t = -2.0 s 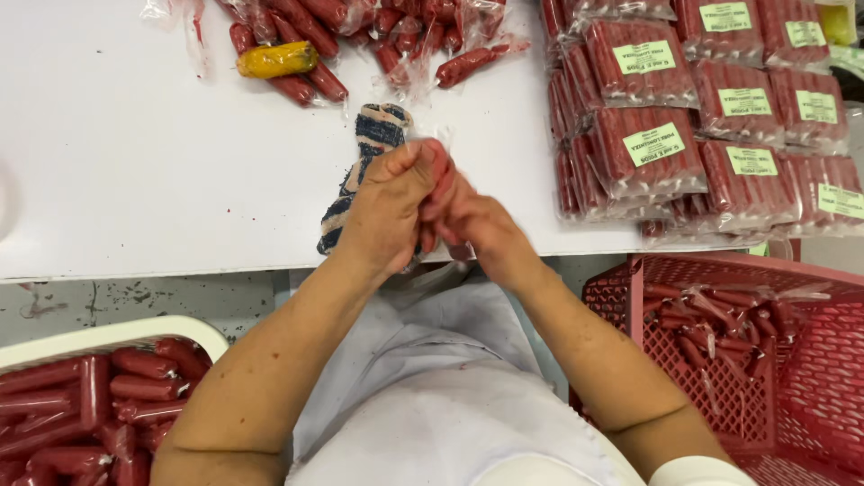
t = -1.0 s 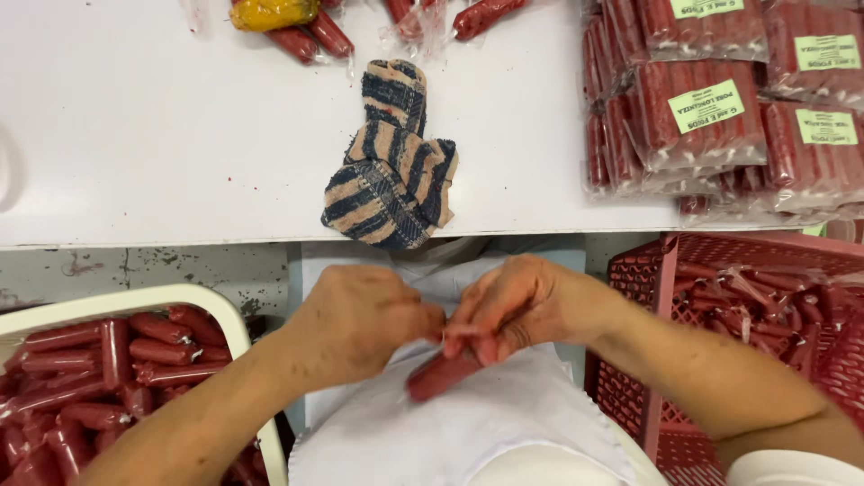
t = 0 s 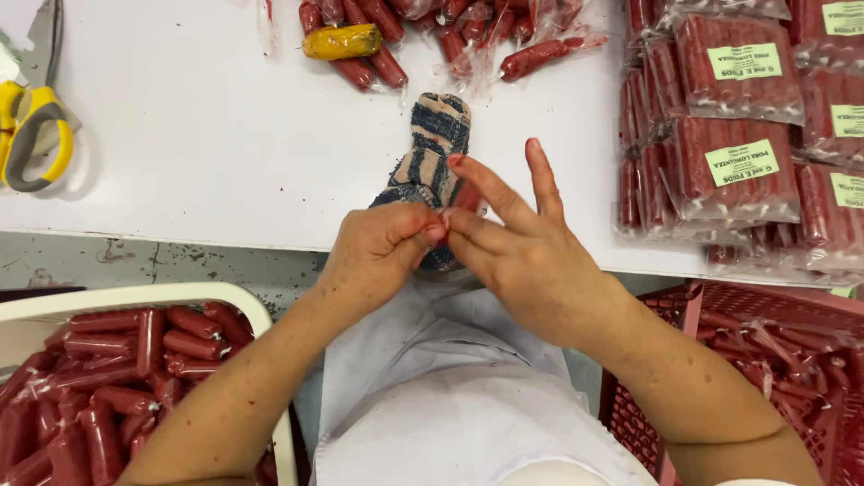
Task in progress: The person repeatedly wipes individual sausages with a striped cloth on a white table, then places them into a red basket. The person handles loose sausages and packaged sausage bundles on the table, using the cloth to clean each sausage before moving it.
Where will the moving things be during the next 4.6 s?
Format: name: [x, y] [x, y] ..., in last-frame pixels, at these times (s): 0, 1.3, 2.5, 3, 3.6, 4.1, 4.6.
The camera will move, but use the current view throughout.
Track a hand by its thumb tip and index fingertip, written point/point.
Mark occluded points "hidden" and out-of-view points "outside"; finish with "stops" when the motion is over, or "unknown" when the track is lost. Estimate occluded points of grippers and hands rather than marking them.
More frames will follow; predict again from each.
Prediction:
yellow pricking tool: [342, 42] [419, 226] [389, 123] stops
red sausage in casing: [463, 205] [476, 201] [469, 196] [574, 301] hidden hidden hidden
thick loosely wrapped red sausage: [533, 58] [533, 58] [533, 58] [533, 58] [537, 107] [550, 241] [567, 239]
left hand: [437, 229]/[438, 243] [440, 234]/[426, 213] [465, 206]/[458, 181] [450, 143]/[460, 143] [550, 111]/[550, 113] [569, 259]/[569, 204] [585, 277]/[579, 260]
right hand: [474, 227]/[450, 233] [504, 191]/[509, 179] [449, 209]/[484, 168] [574, 289]/[551, 291] [762, 356]/[773, 333] [601, 210]/[570, 213] [615, 201]/[624, 161]

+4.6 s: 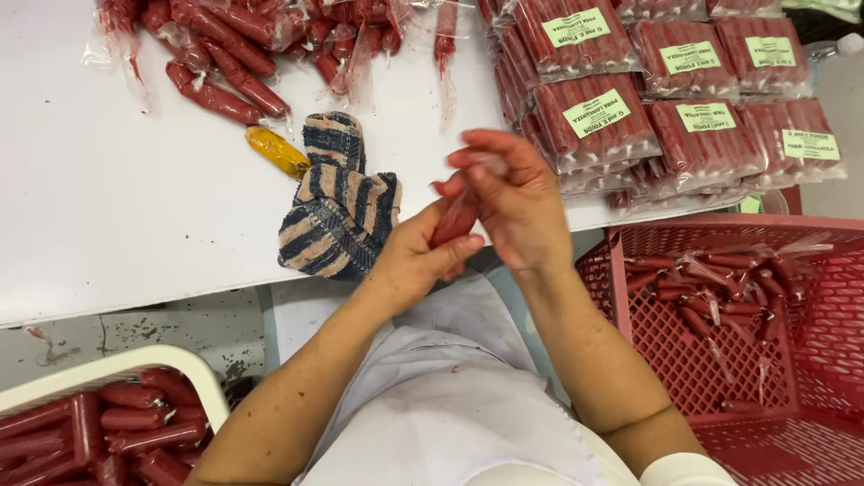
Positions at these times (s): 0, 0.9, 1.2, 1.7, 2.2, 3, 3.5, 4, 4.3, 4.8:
thick loosely wrapped red sausage: [459, 216] [222, 30] [200, 75] stops
red sausage in casing: [444, 30] [445, 16] [442, 103] [435, 170] [393, 243] [377, 300] [339, 193] [330, 234] [338, 216] [422, 265]
left hand: [480, 247]/[475, 233] [264, 73]/[217, 5] [441, 153]/[431, 74] [442, 122]/[453, 118] [287, 269]/[317, 261] [385, 265]/[397, 264] [369, 222]/[374, 245] [374, 270]/[340, 241] [376, 252]/[341, 215] [390, 218]/[398, 223]
right hand: [474, 170]/[474, 132] [429, 77]/[454, 24] [431, 98]/[448, 52] [442, 146]/[425, 144] [392, 236]/[402, 242] [409, 254]/[404, 247] [372, 206]/[364, 210] [353, 248]/[345, 255] [355, 240]/[362, 215] [405, 253]/[398, 269]

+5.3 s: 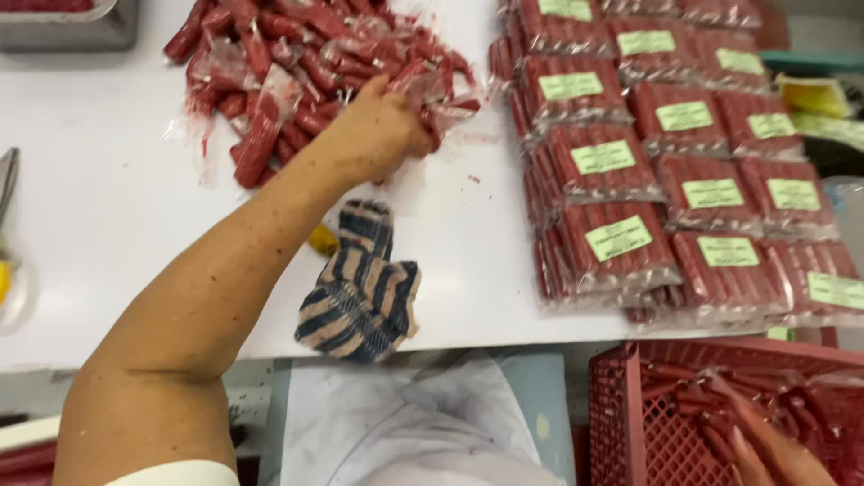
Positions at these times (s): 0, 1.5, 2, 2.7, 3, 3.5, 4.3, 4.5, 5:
red sausage in casing: [421, 124] outside [368, 297] [378, 328] [378, 308] [416, 380] hidden hidden hidden
red sausage in casing: hidden hidden hidden hidden hidden hidden [442, 246] [454, 299] [393, 368]
left hand: [408, 159]/[410, 164] [366, 439]/[371, 443] [379, 333]/[384, 341] [397, 359]/[373, 328] [397, 376]/[375, 322] [402, 362]/[402, 364] [468, 158]/[464, 157] [474, 229]/[478, 234] [263, 368]/[286, 367]

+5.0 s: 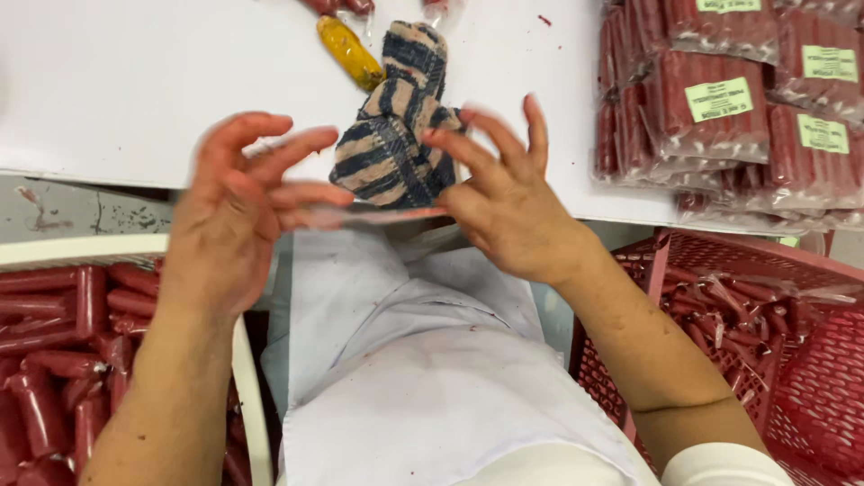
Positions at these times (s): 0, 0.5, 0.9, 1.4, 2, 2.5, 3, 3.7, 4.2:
red sausage in casing: [452, 209] [471, 313] [425, 150] [427, 164] [423, 149] [446, 204] hidden hidden hidden
red sausage in casing: hidden hidden hidden hidden hidden hidden outside [541, 103] [474, 161]
left hand: [312, 184]/[338, 187] [418, 284]/[411, 297] [460, 182]/[471, 199] [444, 202]/[427, 166] [436, 193]/[411, 155] [444, 187]/[439, 189] outside [590, 16]/[590, 32] [396, 190]/[412, 207]
right hand: [456, 202]/[452, 219] [477, 317]/[463, 322] [460, 150]/[459, 150] [441, 182]/[434, 187] [414, 164]/[431, 139] [448, 207]/[424, 211] [758, 374]/[785, 339] [545, 110]/[538, 131] [439, 206]/[442, 201]

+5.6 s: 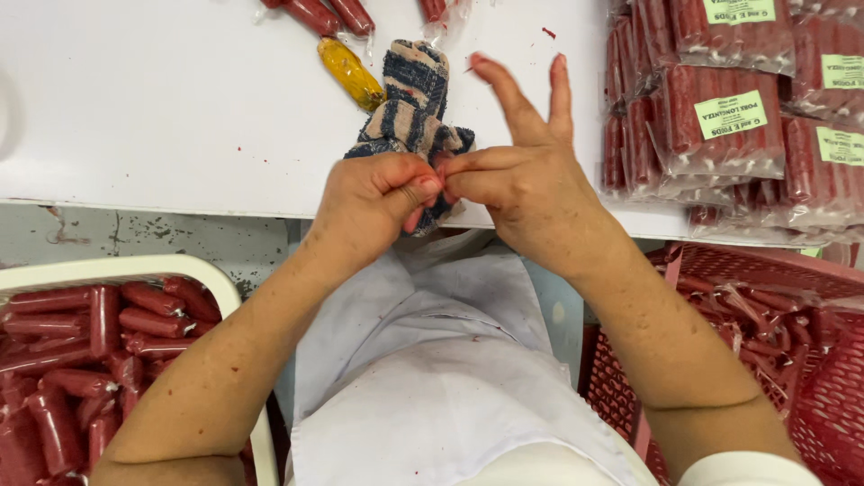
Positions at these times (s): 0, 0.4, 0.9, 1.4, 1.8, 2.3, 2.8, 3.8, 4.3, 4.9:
red sausage in casing: [440, 175] [444, 174] [481, 195] hidden hidden hidden hidden hidden hidden hidden
red sausage in casing: hidden hidden hidden outside [556, 97] [517, 196] [477, 221] [438, 164] [431, 174] [456, 151]
left hand: [436, 181]/[434, 201] [455, 200]/[430, 173] [485, 177]/[468, 196] outside outside [476, 167]/[476, 185] [432, 290]/[432, 307] [434, 187]/[438, 203] [444, 195]/[421, 179] [458, 147]/[457, 137]
right hand: [474, 169]/[450, 196] [440, 185]/[435, 170] [451, 182]/[453, 162] [783, 360]/[782, 338] [621, 85]/[600, 59] [536, 190]/[515, 211] [450, 286]/[437, 283] [456, 185]/[452, 200] [427, 192]/[426, 180] [436, 158]/[445, 120]

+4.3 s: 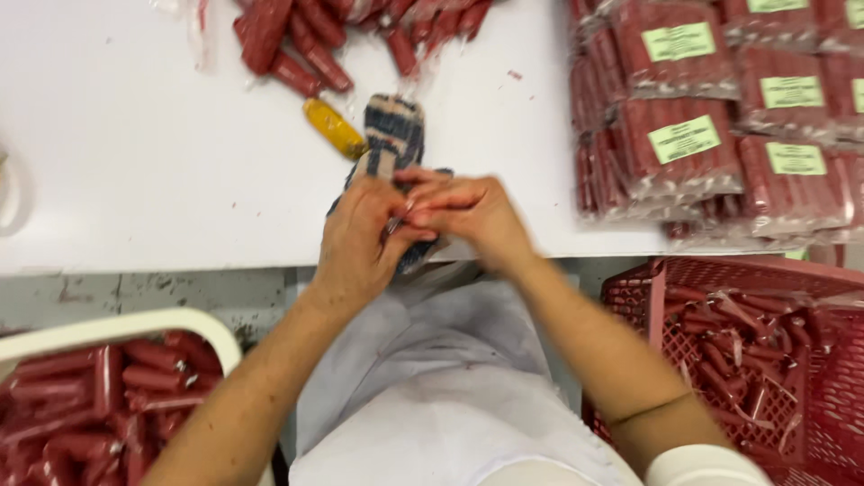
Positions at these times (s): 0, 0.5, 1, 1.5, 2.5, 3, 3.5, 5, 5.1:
red sausage in casing: [412, 209] [435, 186] [586, 249] hidden hidden hidden hidden hidden hidden
red sausage in casing: hidden hidden hidden hidden [444, 109] [534, 282] [470, 235] [421, 250] [423, 252]
left hand: [426, 228]/[403, 214] [435, 183]/[433, 174] [507, 125]/[520, 132] outside [470, 2]/outside [547, 133]/[531, 156] [427, 309]/[440, 317] [434, 279]/[408, 248] [433, 259]/[402, 248]
right hand: [410, 226]/[408, 215] [418, 193]/[423, 158] [589, 200]/[561, 210] [665, 241]/[644, 204] [430, 64]/[424, 35] [504, 223]/[470, 220] [425, 294]/[437, 295] [422, 260]/[412, 262] [425, 268]/[414, 253]

